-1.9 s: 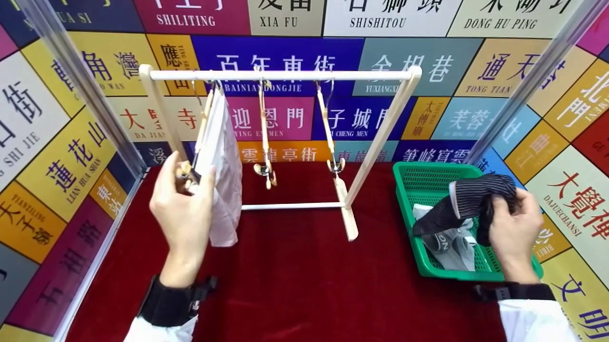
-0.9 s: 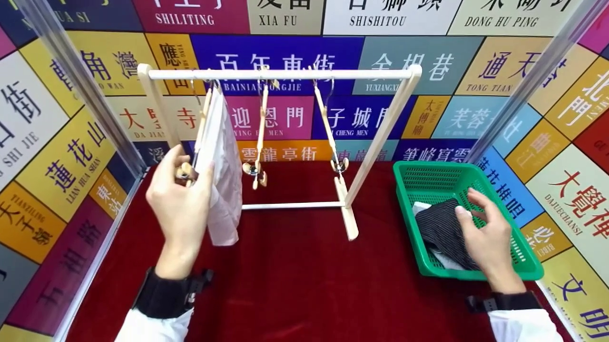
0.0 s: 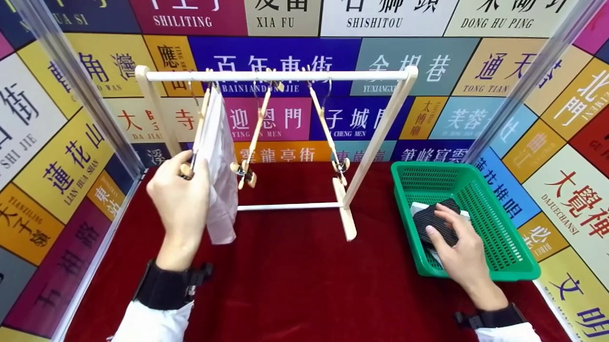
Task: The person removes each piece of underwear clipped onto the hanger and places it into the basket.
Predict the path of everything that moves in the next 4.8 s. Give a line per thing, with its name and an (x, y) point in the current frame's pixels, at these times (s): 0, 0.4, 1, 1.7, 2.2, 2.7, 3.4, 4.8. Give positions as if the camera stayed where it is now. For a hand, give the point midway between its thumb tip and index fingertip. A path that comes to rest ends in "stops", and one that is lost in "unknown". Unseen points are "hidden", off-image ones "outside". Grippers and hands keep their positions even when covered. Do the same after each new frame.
pale pink underwear: (220, 171) (221, 171) (219, 169) (216, 167) (212, 168) (219, 184) (219, 209) (245, 239)
wooden clip hanger: (202, 123) (202, 121) (200, 121) (198, 119) (195, 118) (203, 136) (208, 165) (242, 205)
left hand: (202, 150) (203, 149) (199, 149) (198, 147) (191, 153) (194, 173) (190, 206) (214, 251)
right hand: (437, 216) (432, 219) (422, 228) (419, 231) (418, 233) (420, 235) (415, 238) (408, 237)

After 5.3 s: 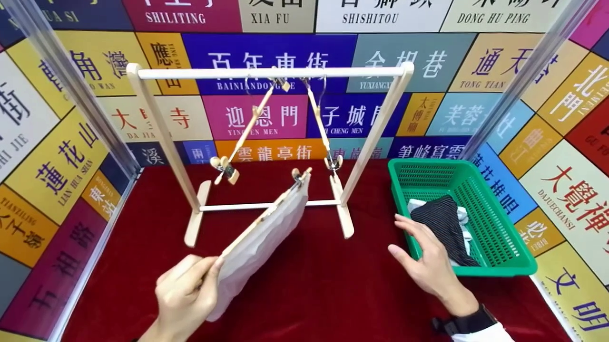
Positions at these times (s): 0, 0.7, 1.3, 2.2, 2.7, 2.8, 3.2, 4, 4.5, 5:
pale pink underwear: (256, 246) (269, 256) (282, 259) (301, 266) (303, 267) (304, 267) (304, 267) (299, 274) stops
wooden clip hanger: (263, 217) (284, 225) (305, 229) (326, 245) (328, 244) (328, 244) (331, 243) (333, 239) stops
left hand: (227, 256) (247, 255) (264, 251) (286, 253) (288, 249) (288, 248) (292, 247) (297, 244) stops
right hand: (398, 231) (393, 228) (388, 219) (381, 219) (384, 226) (384, 226) (388, 227) (392, 225) (386, 223) (371, 231)

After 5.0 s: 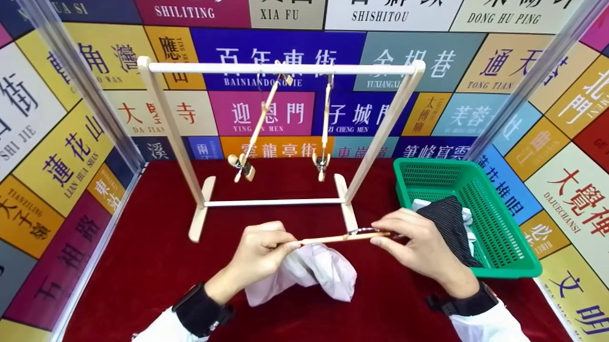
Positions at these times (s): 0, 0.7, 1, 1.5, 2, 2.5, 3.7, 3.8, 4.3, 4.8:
left hand: (306, 240) (308, 235) (303, 232) (297, 234) (298, 233) (299, 235) (299, 228) stops
right hand: (377, 230) (381, 235) (384, 235) stops

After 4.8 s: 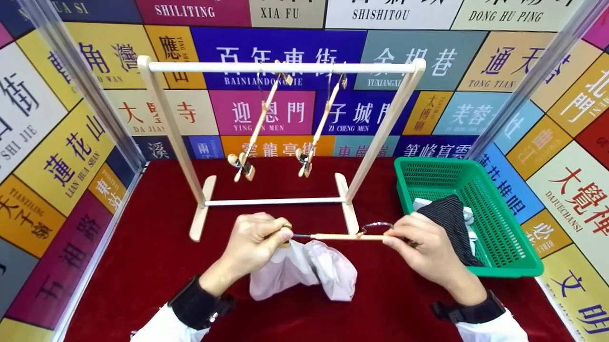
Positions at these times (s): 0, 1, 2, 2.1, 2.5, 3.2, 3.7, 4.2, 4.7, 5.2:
left hand: (299, 228) (297, 228) (300, 229) (300, 229) (302, 228) (304, 223) (303, 219) (305, 227) (310, 232) (315, 240)

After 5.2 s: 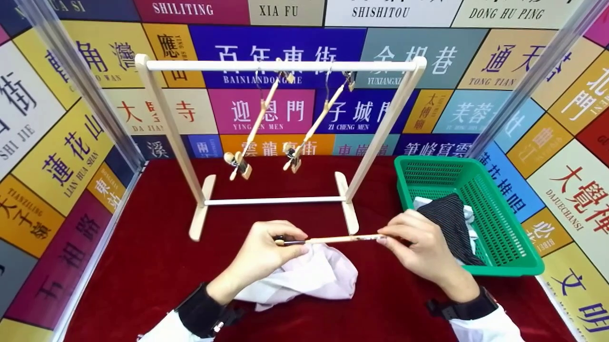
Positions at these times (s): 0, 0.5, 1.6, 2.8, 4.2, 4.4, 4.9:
pale pink underwear: (304, 277) (304, 277) (304, 277) (304, 277) (304, 277) (304, 277) (292, 280)
wooden clip hanger: (346, 238) (343, 238) (286, 229) (236, 211) (202, 175) (196, 169) (191, 148)
left hand: (315, 239) (309, 241) (256, 242) (209, 234) (176, 199) (172, 193) (166, 173)
right hand: (383, 231) (380, 229) (364, 240) (341, 252) (328, 266) (328, 267) (329, 272)

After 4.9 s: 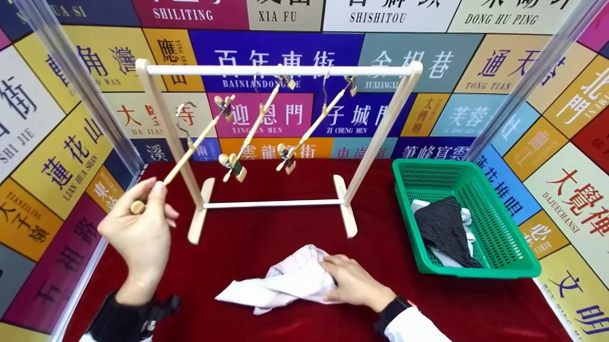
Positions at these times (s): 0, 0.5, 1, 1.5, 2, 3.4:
pale pink underwear: (290, 282) (290, 283) (288, 284) (289, 285) (291, 283) (377, 240)
wooden clip hanger: (190, 151) (184, 123) (179, 112) (183, 111) (187, 111) (192, 118)
left hand: (165, 176) (157, 152) (156, 136) (161, 133) (166, 133) (172, 136)
right hand: (328, 275) (333, 279) (337, 282) (336, 280) (335, 266) (403, 215)

